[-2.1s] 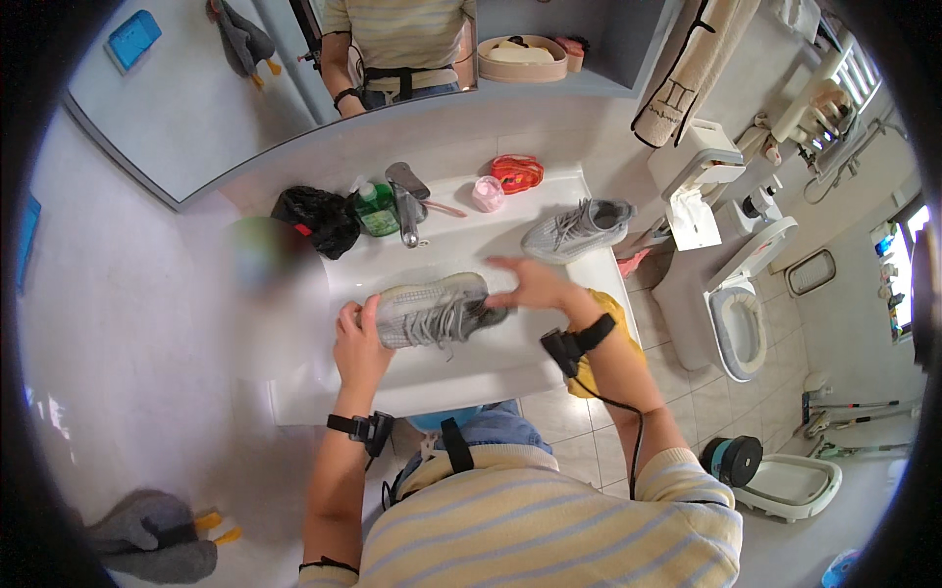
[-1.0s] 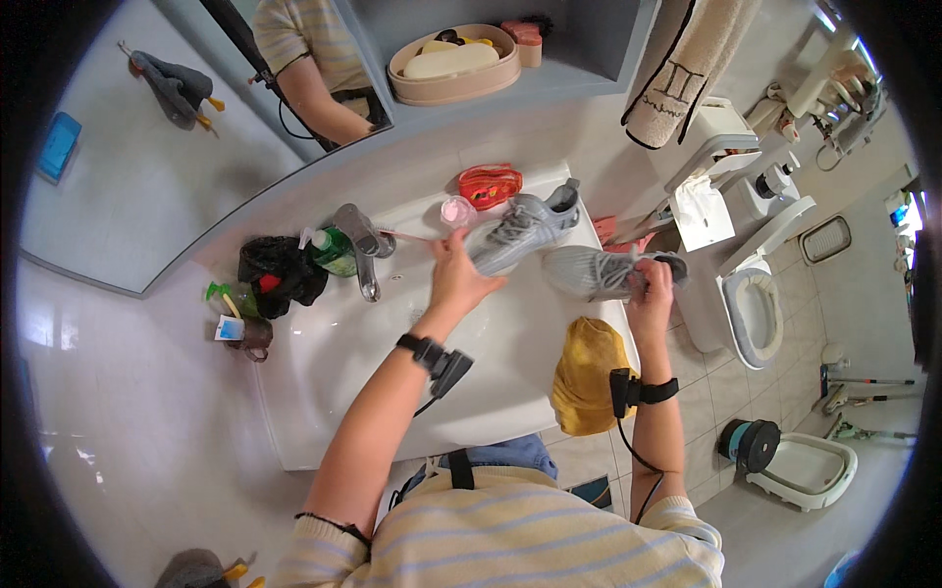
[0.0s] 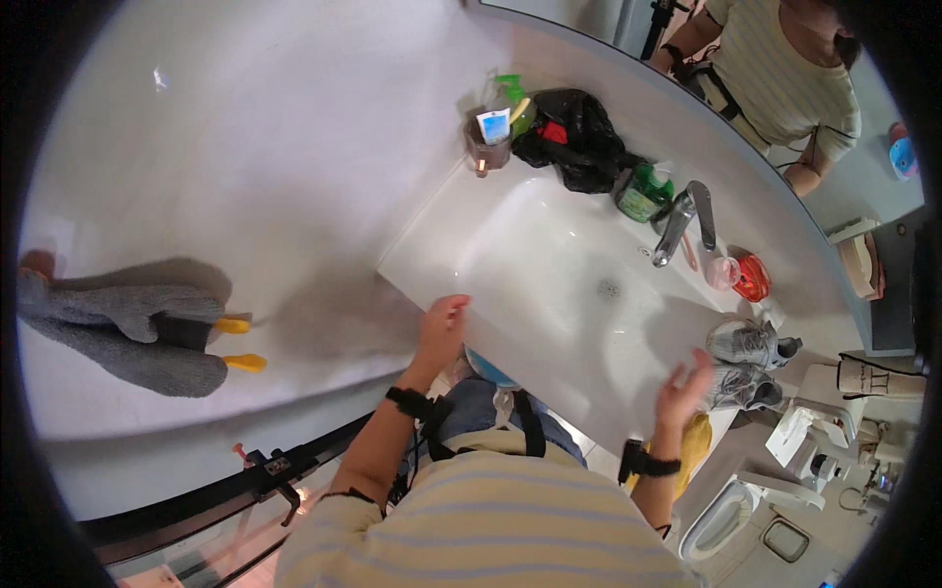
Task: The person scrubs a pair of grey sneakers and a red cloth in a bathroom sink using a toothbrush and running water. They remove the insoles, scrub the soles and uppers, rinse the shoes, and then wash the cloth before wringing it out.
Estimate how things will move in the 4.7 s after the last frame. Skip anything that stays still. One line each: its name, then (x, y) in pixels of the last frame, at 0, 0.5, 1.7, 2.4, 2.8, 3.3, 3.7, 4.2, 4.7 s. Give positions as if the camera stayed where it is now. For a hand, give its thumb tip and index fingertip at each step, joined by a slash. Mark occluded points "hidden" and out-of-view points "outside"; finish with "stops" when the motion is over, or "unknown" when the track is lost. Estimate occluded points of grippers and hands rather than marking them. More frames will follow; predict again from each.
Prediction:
pair of red insoles: (751, 276) (751, 276) (751, 276) (751, 276) (751, 276) (751, 276) (751, 276) (752, 276) (635, 300)
left hand: (463, 310)/(467, 300) (386, 314)/(393, 307) (377, 340)/(383, 333) (370, 341)/(378, 336) (386, 327)/(394, 322) (503, 283)/(515, 280) (632, 257)/(640, 263) (566, 274)/(567, 274) (634, 268)/(642, 272)
right hand: (683, 367)/(696, 352) (685, 235)/(682, 244) (486, 219)/(484, 195) (398, 287)/(396, 254) (512, 341)/(519, 316) (640, 263)/(622, 256) (736, 284)/(738, 281) (761, 290)/(768, 283) (641, 292)/(635, 289)

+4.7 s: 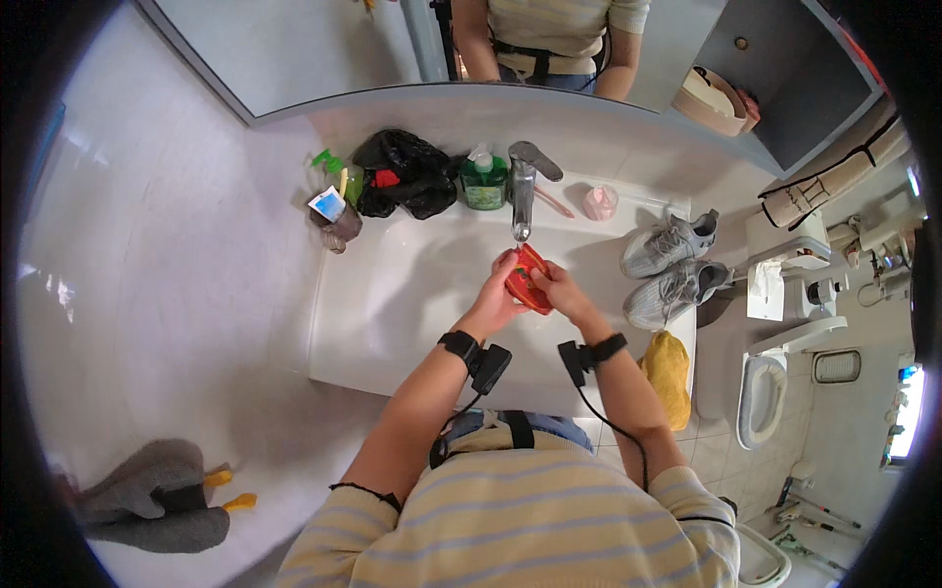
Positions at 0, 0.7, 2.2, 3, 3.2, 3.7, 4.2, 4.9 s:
pair of red insoles: (530, 279) (530, 271) (502, 261) (524, 271) (522, 276) (517, 263) (520, 267) (498, 263)
left hand: (509, 254)/(523, 251) (510, 243)/(507, 242) (505, 241)/(505, 242) (509, 248)/(526, 254) (510, 255)/(529, 256) (504, 239)/(521, 246) (516, 254)/(528, 258) (496, 285)/(476, 254)
right hand: (532, 268)/(528, 268) (546, 245)/(546, 231) (510, 268)/(507, 258) (536, 255)/(527, 252) (518, 258)/(522, 252) (522, 162)/(515, 173) (538, 161)/(527, 171) (508, 273)/(515, 265)

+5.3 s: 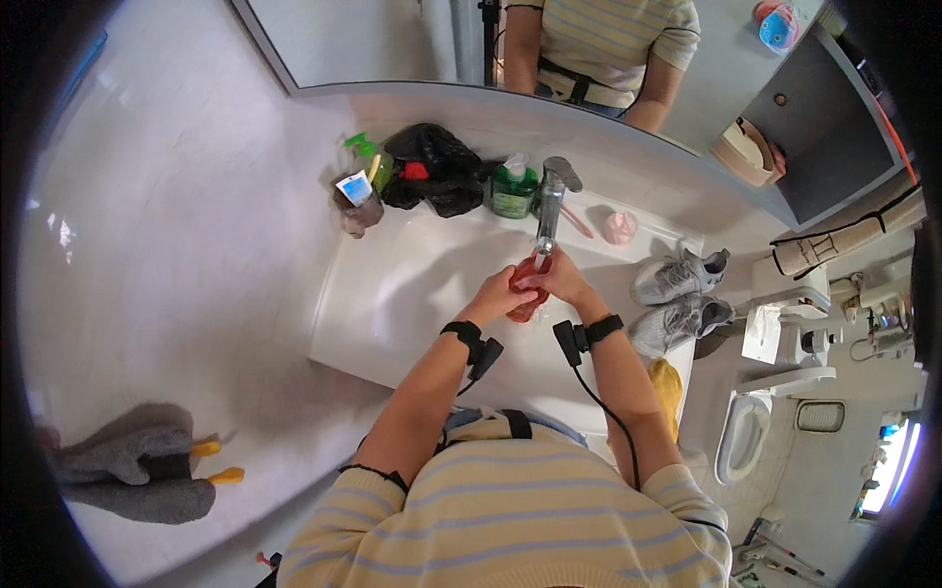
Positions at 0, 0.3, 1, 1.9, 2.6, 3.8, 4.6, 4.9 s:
pair of red insoles: (527, 288) (548, 281) (530, 293) (529, 285) (571, 281) (526, 285) (530, 282) (521, 281)
left hand: (532, 294)/(525, 268) (546, 274)/(542, 267) (527, 263)/(510, 261) (518, 260)/(546, 259) (508, 272)/(524, 274) (526, 266)/(528, 262) (518, 261)/(519, 267) (513, 265)/(531, 267)
right hand: (528, 281)/(533, 262) (552, 256)/(551, 243) (539, 277)/(538, 274) (547, 280)/(556, 277) (587, 272)/(586, 274) (547, 296)/(552, 292) (543, 285)/(545, 275) (522, 301)/(518, 285)

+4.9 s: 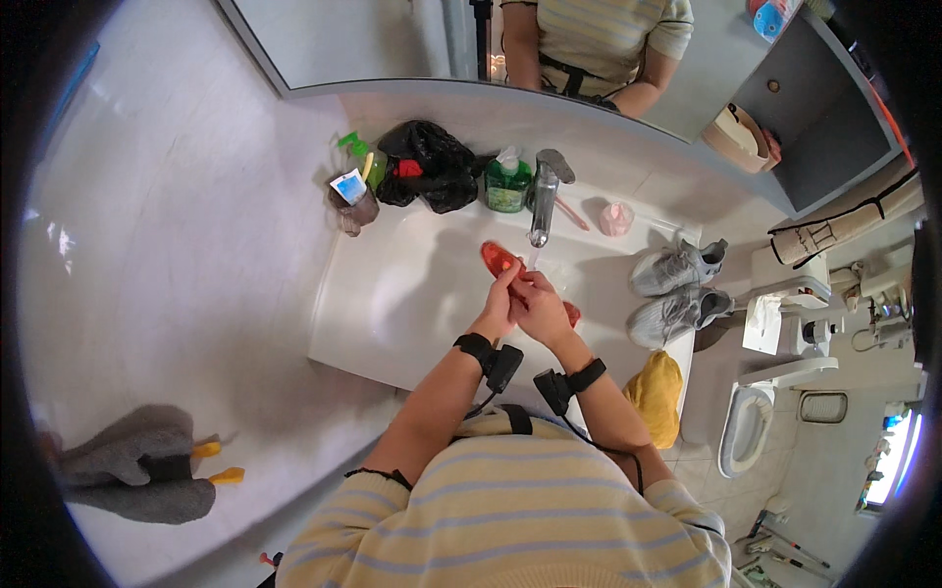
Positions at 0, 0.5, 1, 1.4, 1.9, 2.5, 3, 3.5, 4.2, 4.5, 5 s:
pair of red insoles: (515, 275) (531, 273) (538, 283) (529, 290) (526, 276) (530, 270) (504, 280) (523, 296) (527, 295) (525, 306) (507, 309)
left hand: (507, 259)/(525, 261) (524, 252)/(537, 253) (503, 252)/(539, 253) (504, 259)/(530, 259) (526, 267)/(536, 262) (519, 252)/(542, 256) (497, 260)/(501, 249) (486, 295)/(471, 281) (485, 317)/(493, 293) (494, 340)/(500, 305) (493, 354)/(504, 321)
right hand: (517, 295)/(512, 278) (540, 275)/(548, 267) (569, 270)/(566, 269) (533, 281)/(531, 274) (539, 280)/(547, 255) (536, 272)/(547, 252) (527, 299)/(528, 298) (561, 299)/(564, 287) (567, 252)/(562, 239) (553, 300)/(571, 287) (523, 309)/(524, 300)

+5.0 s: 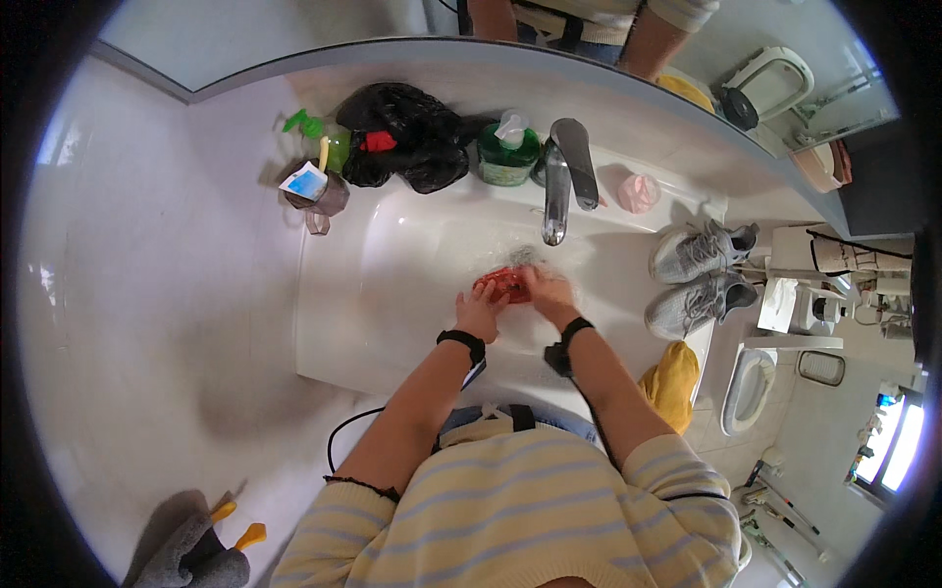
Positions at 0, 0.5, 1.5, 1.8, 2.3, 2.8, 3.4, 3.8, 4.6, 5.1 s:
left hand: (497, 336)/(506, 297) (493, 337)/(505, 298) (502, 316)/(507, 292) (518, 285)/(534, 297) (474, 309)/(476, 274) (503, 347)/(505, 307) (503, 350)/(507, 310) (499, 351)/(506, 311) (488, 344)/(505, 309) (488, 343)/(505, 310)
right hand: (528, 283)/(528, 273) (531, 273)/(531, 263) (547, 262)/(553, 253) (550, 296)/(550, 287) (522, 266)/(541, 243) (519, 280)/(533, 275) (524, 280)/(528, 273) (553, 261)/(556, 264) (550, 267)/(552, 261) (534, 264)/(536, 262)

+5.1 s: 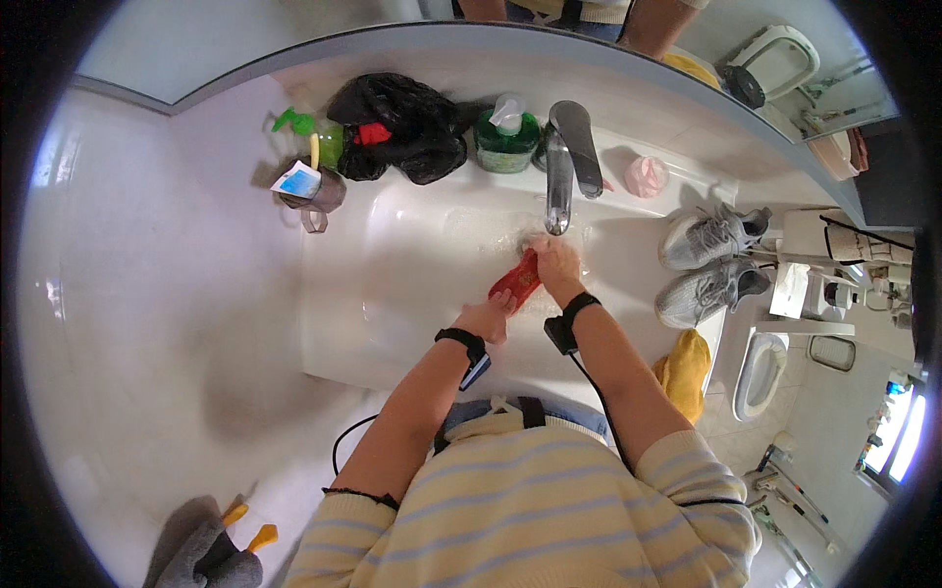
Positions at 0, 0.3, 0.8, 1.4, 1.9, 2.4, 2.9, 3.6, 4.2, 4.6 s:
right hand: (540, 251)/(541, 249) (522, 275)/(523, 269) (542, 255)/(545, 247) (547, 251)/(545, 244) (538, 259)/(536, 256) (514, 283)/(514, 276) (515, 280)/(516, 271) (513, 280)/(518, 273) (542, 251)/(542, 250) (504, 294)/(506, 287)

